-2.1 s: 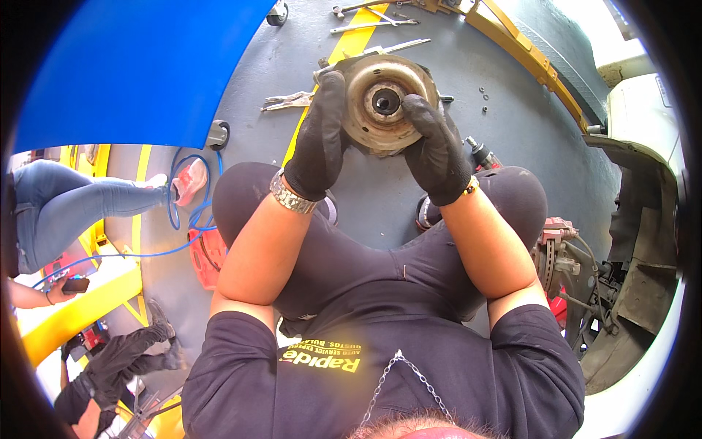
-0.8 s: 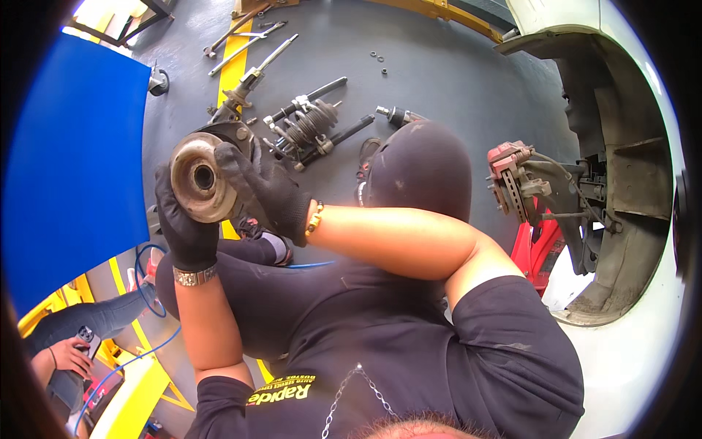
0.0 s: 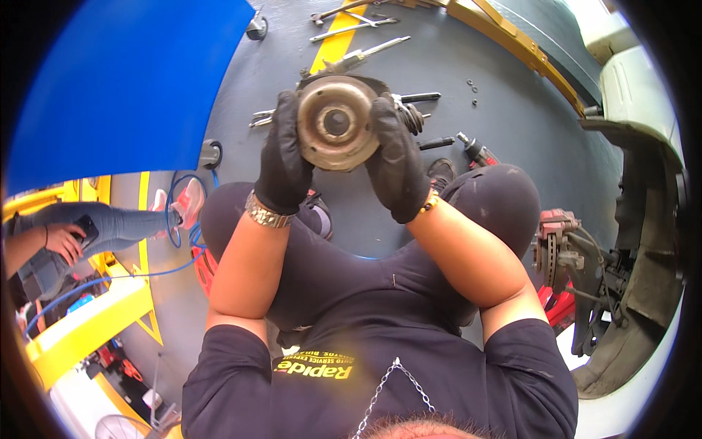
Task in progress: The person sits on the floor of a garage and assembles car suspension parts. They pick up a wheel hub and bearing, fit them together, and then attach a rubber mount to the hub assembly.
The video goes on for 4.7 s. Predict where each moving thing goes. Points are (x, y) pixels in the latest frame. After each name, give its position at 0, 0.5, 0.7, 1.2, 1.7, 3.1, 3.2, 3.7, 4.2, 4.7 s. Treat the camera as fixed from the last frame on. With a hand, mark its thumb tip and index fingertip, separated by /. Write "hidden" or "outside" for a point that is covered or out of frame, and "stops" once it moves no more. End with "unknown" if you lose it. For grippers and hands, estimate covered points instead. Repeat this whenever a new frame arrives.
round metal spring seat (hub-like dish): (337, 122) (331, 129) (336, 126) (277, 107) (363, 106) (385, 135) (385, 136) (425, 125) (463, 123) (472, 117)
triangular strut top mount: (362, 85) (334, 85) (341, 83) (308, 132) (386, 131) (407, 155) (407, 156) (447, 124) (454, 113) (460, 113)
ribbed rubber dust boot: (410, 117) (410, 117) (410, 117) (410, 117) (393, 138) (503, 125) (501, 125) (510, 121) stops
left hand: (306, 118)/(316, 97) (308, 129)/(300, 96) (332, 128)/(331, 93) (284, 111)/(341, 98) (356, 123)/(377, 136) (355, 125)/(412, 150) (356, 127)/(411, 150) (421, 122)/(423, 124) (454, 138)/(464, 123) (471, 126)/(458, 121)
right hand: (370, 113)/(355, 100) (372, 105)/(341, 92) (373, 99)/(348, 84) (469, 76)/(455, 65) (411, 116)/(412, 121) (503, 120)/(513, 109) (501, 122)/(515, 110) (455, 142)/(459, 112) (466, 128)/(472, 119) (471, 129)/(476, 118)

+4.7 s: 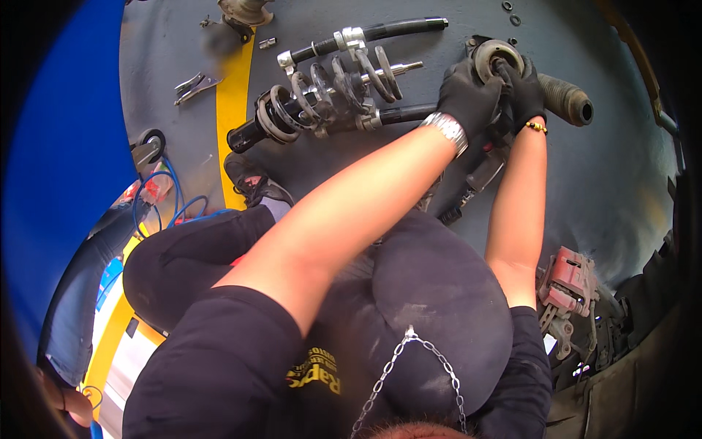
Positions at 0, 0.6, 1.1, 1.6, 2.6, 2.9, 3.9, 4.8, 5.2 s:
round metal spring seat (hub-like dish): (498, 63) (503, 68) (503, 68) (503, 68) (503, 68) (503, 68) (501, 66) (532, 146) (564, 148)
triangular strut top mount: (479, 49) (505, 65) stops
shallow dark cup with centre hole: (387, 72) (397, 73) (408, 74) (424, 68) hidden hidden hidden hidden hidden
left hand: (492, 84)/(472, 67) (385, 106)/(386, 94) (386, 95)/(385, 103) (368, 80)/(375, 80) (345, 70)/(365, 66) (351, 68)/(366, 68) (404, 67)/(399, 55) (457, 141)/(500, 120) (472, 129)/(495, 95)
right hand: (497, 71)/(509, 54) (393, 63)/(404, 52) (402, 67)/(403, 57) (399, 71)/(397, 54) (384, 68)/(380, 71) (391, 69)/(393, 63) (496, 66)/(518, 71) (501, 162)/(527, 122) (485, 159)/(533, 113)

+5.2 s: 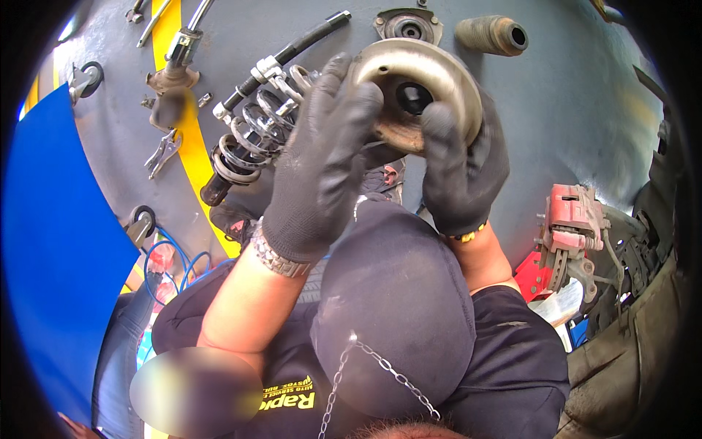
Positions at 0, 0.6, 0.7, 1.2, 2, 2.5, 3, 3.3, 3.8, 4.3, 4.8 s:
round metal spring seat (hub-like dish): (415, 97) (336, 145) (343, 149) (330, 148) (342, 138) (341, 137) (348, 155) (348, 147) (347, 159) (328, 153) (321, 153)
shallow dark cup with centre hole: hidden (361, 131) (370, 139) (385, 137) (485, 97) (458, 90) (410, 139) (411, 137) (408, 138) hidden hidden
black ring bearing: hidden hidden hidden (353, 147) (380, 132) (360, 123) (368, 138) (379, 146) (377, 139) (453, 119) (476, 134)
left hand: (360, 118)/(380, 71) (281, 103)/(363, 68) (284, 108)/(372, 75) (279, 110)/(362, 77) (270, 79)/(367, 48) (269, 76)/(366, 63) (365, 150)/(354, 80) (370, 148)/(374, 76) (372, 147)/(369, 74) (237, 84)/(371, 62) (240, 74)/(388, 59)
right hand: (397, 138)/(429, 68) (370, 188)/(367, 108) (364, 195)/(361, 94) (369, 185)/(394, 59) (531, 96)/(489, 42) (510, 79)/(450, 40) (369, 181)/(366, 93) (366, 190)/(363, 101) (371, 181)/(372, 93) (457, 168)/(415, 67) (469, 185)/(430, 78)

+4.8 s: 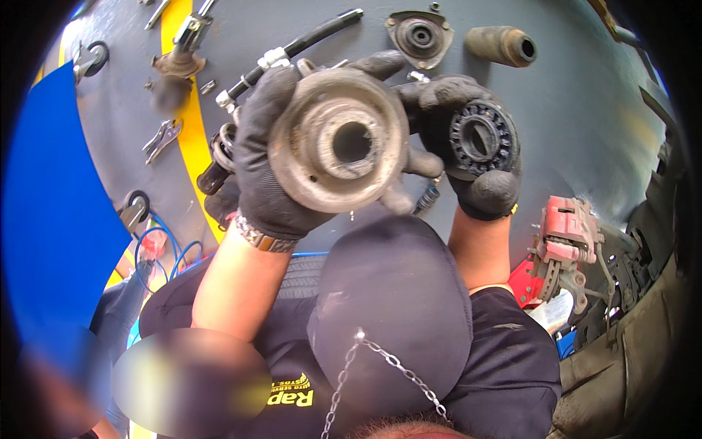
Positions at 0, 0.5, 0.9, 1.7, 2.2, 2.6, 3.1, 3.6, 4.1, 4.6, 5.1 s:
round metal spring seat (hub-like dish): (340, 140) (367, 143) (372, 159) (362, 150) (357, 154) (356, 153) (361, 150) (360, 151) (356, 149) (355, 165) (340, 161)
black ring bearing: (480, 138) (467, 127) (480, 143) (472, 153) (482, 148) (486, 158) (492, 148) (485, 145) (396, 154) (383, 172) (367, 169)
left hand: (253, 62)/(401, 59) (332, 90)/(389, 60) (397, 222)/(389, 66) (377, 204)/(366, 82) (389, 210)/(369, 81) (404, 196)/(375, 83) (406, 182)/(378, 85) (390, 187)/(370, 100) (400, 203)/(354, 76) (385, 208)/(354, 103) (368, 199)/(347, 114)
right hand: (471, 188)/(439, 81) (476, 168)/(433, 75) (479, 203)/(439, 84) (452, 238)/(430, 98) (489, 238)/(429, 89) (497, 251)/(429, 89) (498, 218)/(430, 82) (473, 212)/(427, 85) (390, 192)/(388, 104) (379, 208)/(375, 133) (367, 199)/(366, 133)

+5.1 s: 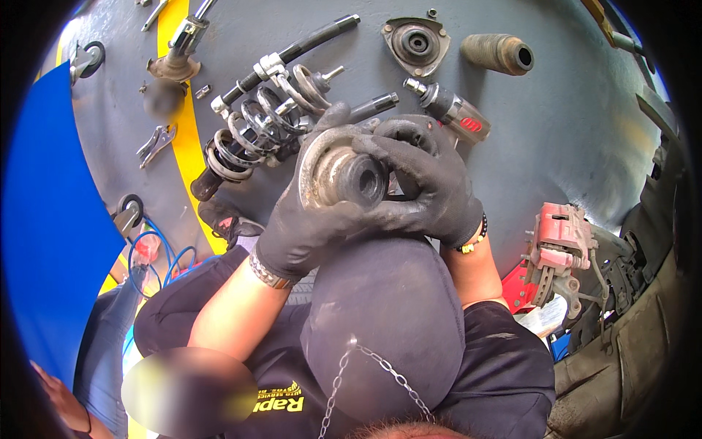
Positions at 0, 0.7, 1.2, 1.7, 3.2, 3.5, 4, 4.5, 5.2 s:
round metal spring seat (hub-like dish): (336, 172) (336, 183) (345, 179) (346, 179) (330, 144) (333, 165) (338, 175) (349, 174) (337, 178)
shallow dark cup with centre hole: (406, 138) (414, 155) (420, 167) (426, 168) (407, 149) (411, 152) (419, 158) (419, 165) hidden
black ring bearing: (363, 181) (439, 171) (462, 156) (472, 147) (370, 155) (428, 139) (458, 141) (453, 152) (418, 175)
left hand: (365, 213)/(344, 123) (350, 223)/(341, 107) (395, 215)/(369, 119) (392, 222)/(348, 127) (367, 176)/(345, 94) (211, 136)/(332, 97) (196, 127)/(341, 97) (209, 123)/(361, 95) (201, 139)/(332, 106)
right hand: (362, 210)/(363, 144) (434, 222)/(379, 125) (490, 200)/(407, 111) (545, 190)/(401, 107) (356, 197)/(361, 116) (434, 192)/(394, 92) (514, 183)/(396, 94) (472, 193)/(397, 101) (388, 241)/(383, 133)

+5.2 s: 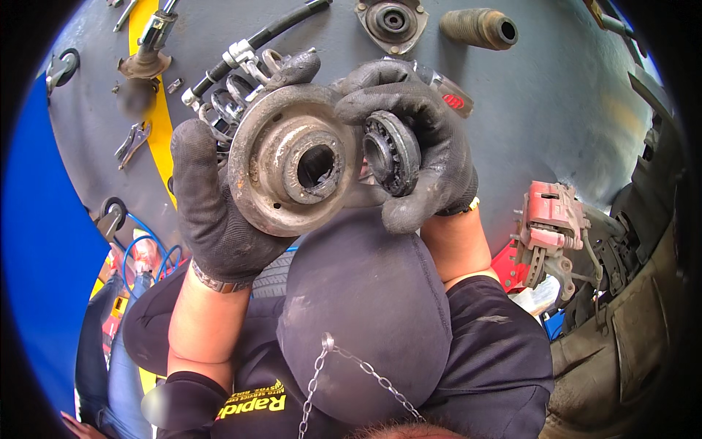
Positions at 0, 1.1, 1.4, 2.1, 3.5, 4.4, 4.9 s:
round metal spring seat (hub-like dish): (297, 160) (310, 168) (304, 165) (217, 134) (275, 73) (285, 65) hidden
shallow dark cup with centre hole: hidden hidden hidden (408, 106) (327, 41) (316, 49) (313, 49)
black ring bearing: (391, 153) (357, 183) (346, 177) (256, 135) hidden hidden hidden
left hand: (155, 133)/(287, 82) (388, 254)/(322, 56) (351, 200)/(297, 60) (282, 157)/(198, 49) (282, 111)/(248, 86) (304, 69)/(260, 67) (290, 75)/(265, 63)
right hand: (362, 227)/(348, 108) (339, 213)/(328, 122) (332, 191)/(317, 117) (484, 80)/(398, 38) (314, 37)/(302, 16) (313, 22)/(310, 31) (322, 24)/(307, 38)

